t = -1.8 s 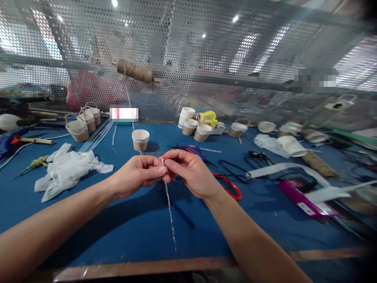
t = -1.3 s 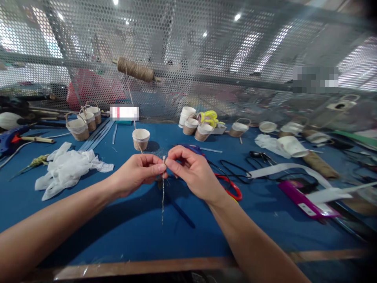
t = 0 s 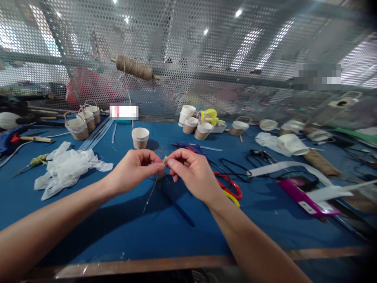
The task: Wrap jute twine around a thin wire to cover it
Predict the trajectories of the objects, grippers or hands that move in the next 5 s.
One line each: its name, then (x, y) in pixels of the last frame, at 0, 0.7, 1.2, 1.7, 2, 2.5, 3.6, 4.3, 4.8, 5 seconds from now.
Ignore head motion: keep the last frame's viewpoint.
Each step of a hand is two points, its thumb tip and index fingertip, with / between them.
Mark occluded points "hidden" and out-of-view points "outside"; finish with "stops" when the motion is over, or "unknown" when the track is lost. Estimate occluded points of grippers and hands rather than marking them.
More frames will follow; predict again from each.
thin twisted metal wire: (156, 185) (155, 187) (158, 189) (157, 193) (153, 189) (150, 196) (156, 186) (155, 188) (157, 194) (155, 194)

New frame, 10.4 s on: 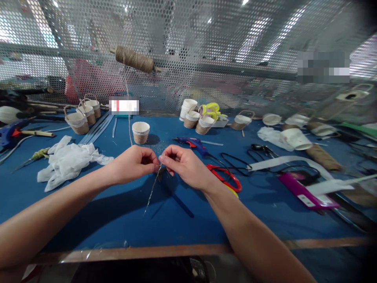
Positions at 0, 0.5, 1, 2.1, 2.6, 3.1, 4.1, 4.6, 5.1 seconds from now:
thin twisted metal wire: (155, 182) (159, 189) (168, 255) (154, 189) (156, 188) (155, 192) (152, 184) (151, 188) (153, 187)
jute twine strand: (129, 123) (133, 119) (142, 151) (133, 119) (134, 119) (134, 119) (134, 119) (129, 124) (129, 124)
spool of jute twine: (135, 59) (135, 59) (137, 47) (135, 61) stops
left hand: (161, 167)/(157, 170) (167, 169)/(159, 171) (175, 244)/(166, 237) (164, 166)/(160, 170) (164, 164)/(160, 169) (163, 165)/(161, 168) (165, 168)/(157, 169) stops
right hand: (159, 158)/(162, 162) (160, 163)/(157, 154) (157, 154)/(163, 161) stops

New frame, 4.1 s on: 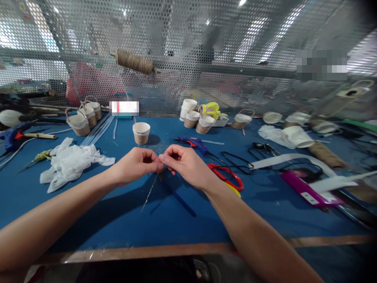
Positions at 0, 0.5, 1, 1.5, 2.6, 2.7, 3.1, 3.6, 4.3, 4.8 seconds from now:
thin twisted metal wire: (153, 183) (153, 187) (155, 186) (157, 185) (156, 187) (156, 187) (158, 188) (159, 190) (154, 186) (157, 186)
jute twine strand: (135, 119) (130, 125) (130, 124) (131, 124) (131, 123) (129, 125) (131, 126) (132, 123) (129, 126) (130, 125)

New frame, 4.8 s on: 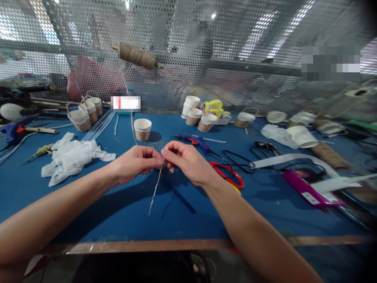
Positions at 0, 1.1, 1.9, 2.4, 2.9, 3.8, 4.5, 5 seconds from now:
thin twisted metal wire: (158, 182) (156, 183) (154, 178) (153, 184) (152, 182) (153, 179) (152, 178) (151, 183)
left hand: (167, 160)/(159, 164) (164, 164)/(160, 167) (165, 163)/(158, 166) (165, 163)/(160, 166) (163, 164)/(160, 167) (166, 160)/(156, 164) (164, 161)/(154, 166) (160, 166)/(157, 170)

